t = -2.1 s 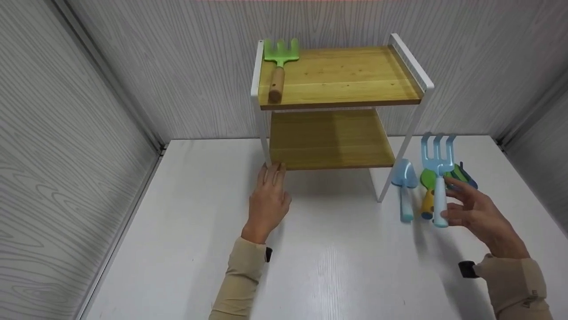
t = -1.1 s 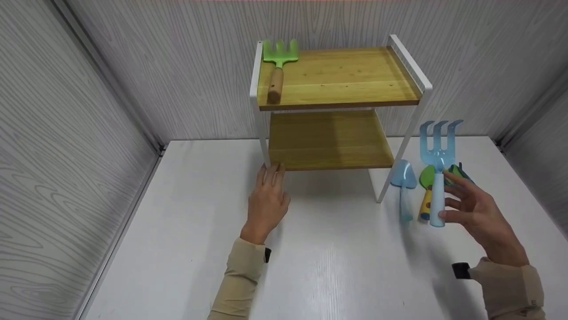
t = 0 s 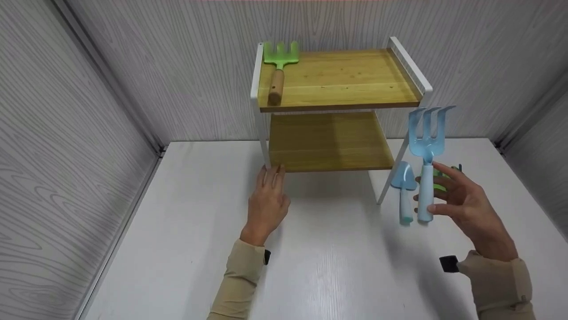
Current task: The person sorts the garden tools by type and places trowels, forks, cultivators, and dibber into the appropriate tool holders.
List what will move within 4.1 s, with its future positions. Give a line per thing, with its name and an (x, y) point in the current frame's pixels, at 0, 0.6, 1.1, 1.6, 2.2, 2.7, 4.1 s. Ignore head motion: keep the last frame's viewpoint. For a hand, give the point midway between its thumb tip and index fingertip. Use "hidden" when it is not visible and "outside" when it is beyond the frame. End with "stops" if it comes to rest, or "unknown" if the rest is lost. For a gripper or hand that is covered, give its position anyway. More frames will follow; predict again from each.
light blue garden fork: (428, 164) (411, 161) (404, 161) (389, 160) (385, 160) (372, 153) (358, 108)
right hand: (425, 182) (407, 175) (400, 176) (387, 175) (381, 173) (371, 167) (359, 127)

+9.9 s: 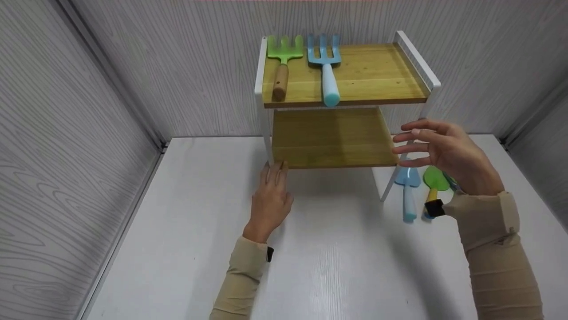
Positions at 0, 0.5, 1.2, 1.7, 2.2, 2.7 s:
right hand: (399, 127) (407, 138) (420, 145) (436, 151) (453, 157) (463, 165)

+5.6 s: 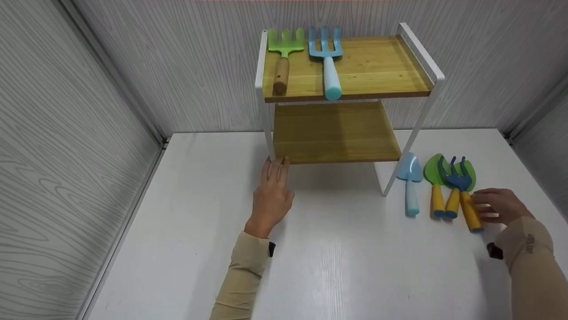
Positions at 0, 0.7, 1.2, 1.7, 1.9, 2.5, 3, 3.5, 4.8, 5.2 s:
dark blue cultivator with yellow handle: (464, 191) (464, 191) (465, 191) (466, 191) (466, 191) (466, 193) (466, 187) (469, 178) (463, 165) (465, 161)

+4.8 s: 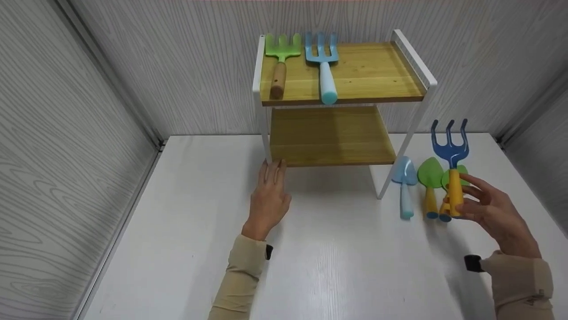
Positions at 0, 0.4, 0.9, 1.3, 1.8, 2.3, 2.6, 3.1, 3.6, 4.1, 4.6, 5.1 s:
dark blue cultivator with yellow handle: (453, 168) (455, 165) (452, 162) (452, 157) (450, 157) (449, 152) (442, 149) (432, 141) (418, 131) (413, 121) (402, 107) (396, 89)
right hand: (451, 184) (450, 181) (448, 181) (447, 177) (444, 176) (442, 173) (436, 169) (425, 162) (413, 154) (407, 144) (398, 133) (397, 112)

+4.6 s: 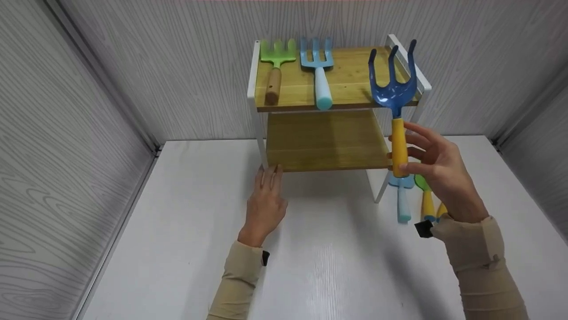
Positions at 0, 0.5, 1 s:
dark blue cultivator with yellow handle: (397, 112) (391, 94) hidden
right hand: (394, 138) (392, 117) unknown

